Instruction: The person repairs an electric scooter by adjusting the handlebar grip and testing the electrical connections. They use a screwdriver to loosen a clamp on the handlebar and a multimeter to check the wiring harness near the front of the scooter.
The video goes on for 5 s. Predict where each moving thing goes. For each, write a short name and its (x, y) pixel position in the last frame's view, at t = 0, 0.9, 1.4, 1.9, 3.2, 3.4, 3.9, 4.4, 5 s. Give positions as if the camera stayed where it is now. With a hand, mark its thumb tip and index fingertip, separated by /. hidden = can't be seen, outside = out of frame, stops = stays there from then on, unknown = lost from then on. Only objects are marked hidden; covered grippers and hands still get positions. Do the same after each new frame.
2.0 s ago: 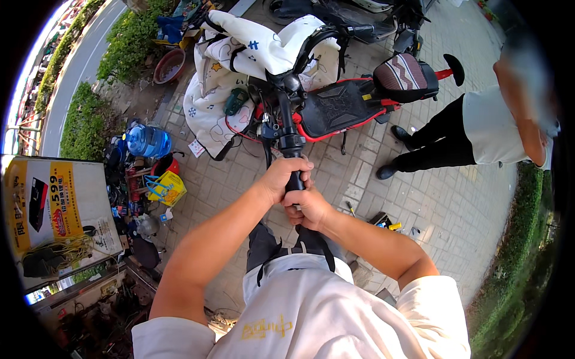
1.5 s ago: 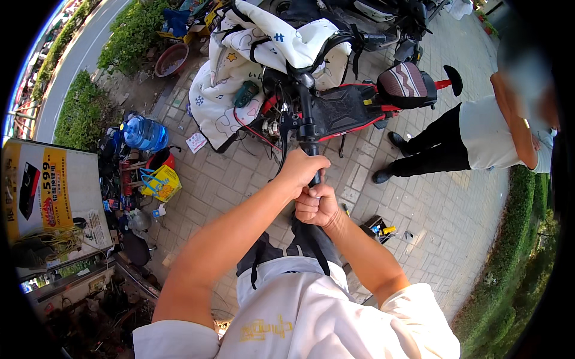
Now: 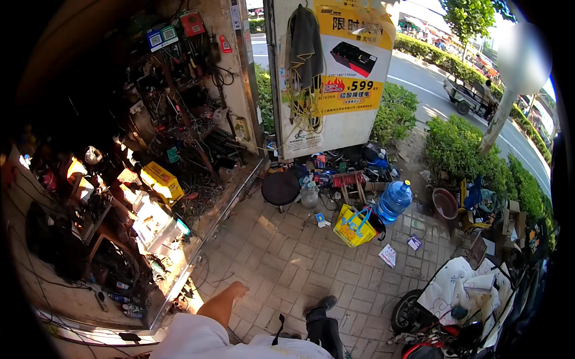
red-handled screwdriver: hidden (177, 62) (227, 141) outside outside stops
black scooter handlebar with brake lever: hidden hidden (463, 348) (463, 348) (447, 346) (447, 349) stops
left hand: (251, 287)/(249, 288) (177, 60)/(180, 63) (306, 226)/(305, 228) (439, 343)/(430, 349) outside stops
right hand: outside (305, 204)/(305, 208) (319, 223)/(321, 226) outside outside outside stops

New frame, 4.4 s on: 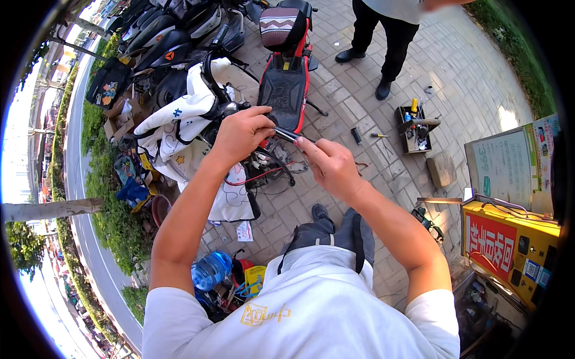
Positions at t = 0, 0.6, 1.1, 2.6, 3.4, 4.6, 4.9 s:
red-handled screwdriver: (295, 139) (296, 141) (298, 141) (293, 147) (310, 131) (291, 127) (289, 128)
left hand: (271, 132)/(271, 125) (270, 134)/(270, 127) (270, 133)/(271, 126) (265, 133)/(267, 124) (260, 131)/(261, 123) (264, 106)/(260, 103) (252, 79)/(258, 83)
right hand: (308, 151)/(304, 136) (307, 151)/(307, 142) (305, 152)/(306, 143) (299, 140)/(305, 137) (311, 135)/(313, 130) (299, 131)/(299, 128) (300, 123)/(302, 129)

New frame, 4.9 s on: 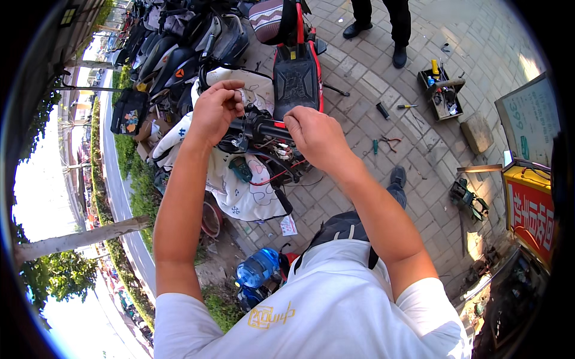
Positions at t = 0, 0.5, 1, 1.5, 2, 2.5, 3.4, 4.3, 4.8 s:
red-handled screwdriver: (279, 125) (282, 125) (296, 124) (299, 122) (308, 125) (304, 122) (305, 123) (310, 122) (298, 126)
black scooter handlebar with brake lever: (253, 127) (258, 131) (267, 128) (268, 126) (272, 128) (271, 126) (270, 128) (269, 127) (265, 130)
left hand: (233, 86)/(241, 88) (282, 121)/(281, 118) (286, 124)/(288, 124) (287, 122)/(288, 121) (289, 122)/(290, 119) (289, 121)/(290, 117) (287, 122)/(288, 118) (286, 122)/(289, 117) (279, 124)/(279, 122)
right hand: (289, 118)/(295, 122) (294, 122)/(294, 119) (311, 117)/(306, 119) (316, 114)/(311, 116) (322, 120)/(326, 136) (316, 119)/(316, 118) (317, 122)/(315, 119) (322, 120)/(319, 117) (312, 121)/(306, 123)

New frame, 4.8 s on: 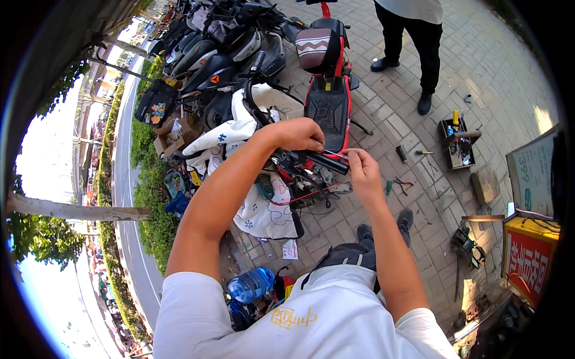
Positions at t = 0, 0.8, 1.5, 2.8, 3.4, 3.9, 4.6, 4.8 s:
red-handled screwdriver: (338, 155) (334, 151) (338, 151) (337, 167) (339, 176) (337, 176) (336, 169) (333, 166)
left hand: (320, 150)/(319, 148) (301, 137)/(308, 140) (303, 138)/(308, 141) (302, 144)/(300, 139) (302, 149)/(301, 144) (303, 150)/(303, 147) (295, 120)/(296, 128) (280, 194)/(286, 191)
right hand: (352, 153)/(345, 154) (348, 151)/(347, 144) (349, 149)/(345, 143) (337, 172)/(338, 164) (339, 180)/(340, 173) (336, 180)/(338, 172) (338, 175)/(334, 174) (337, 170)/(332, 175)

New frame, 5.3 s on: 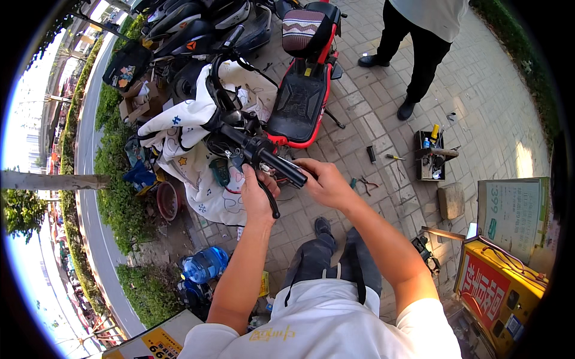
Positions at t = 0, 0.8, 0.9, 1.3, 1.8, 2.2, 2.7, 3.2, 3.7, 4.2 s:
red-handled screwdriver: (298, 167) (339, 179) (336, 180) (329, 177) (330, 172) (333, 171) (331, 170) (334, 168) (329, 173) (333, 166)
black scooter handlebar with brake lever: (258, 150) (271, 150) (273, 148) (284, 140) stops
left hand: (243, 165)/(261, 179) (259, 171)/(287, 168) (264, 170)/(285, 165) (301, 152)/(309, 156) (301, 151)/(309, 158) (299, 152)/(309, 159) (302, 153)/(310, 157) (306, 152)/(312, 156) (302, 154)/(311, 158) (307, 153)/(313, 155)
right hand: (301, 172)/(293, 161) (328, 158)/(323, 164) (328, 159)/(322, 163) (335, 169)/(320, 183) (335, 174)/(327, 174) (337, 174)/(330, 168) (339, 174)/(331, 163) (345, 165)/(336, 163) (342, 178)/(335, 177) (344, 165)/(337, 164)

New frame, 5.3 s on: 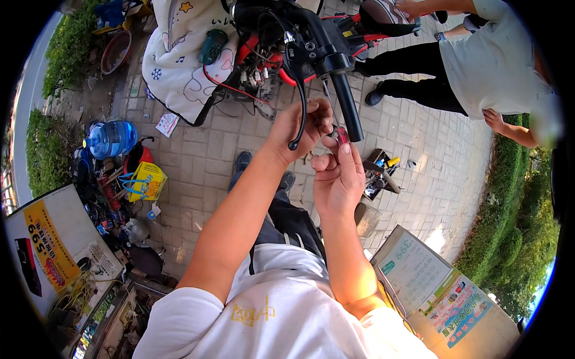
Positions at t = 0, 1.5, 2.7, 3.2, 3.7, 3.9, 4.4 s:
left hand: (311, 98)/(326, 106) (324, 93)/(320, 95) (327, 91)/(322, 92) (327, 91)/(321, 92) (323, 89)/(323, 91) (325, 91)/(321, 90) (320, 85)/(320, 85)
right hand: (349, 145)/(340, 133) (347, 138)/(321, 136) (341, 151)/(335, 139) (343, 142)/(340, 138) (348, 144)/(341, 135) stops

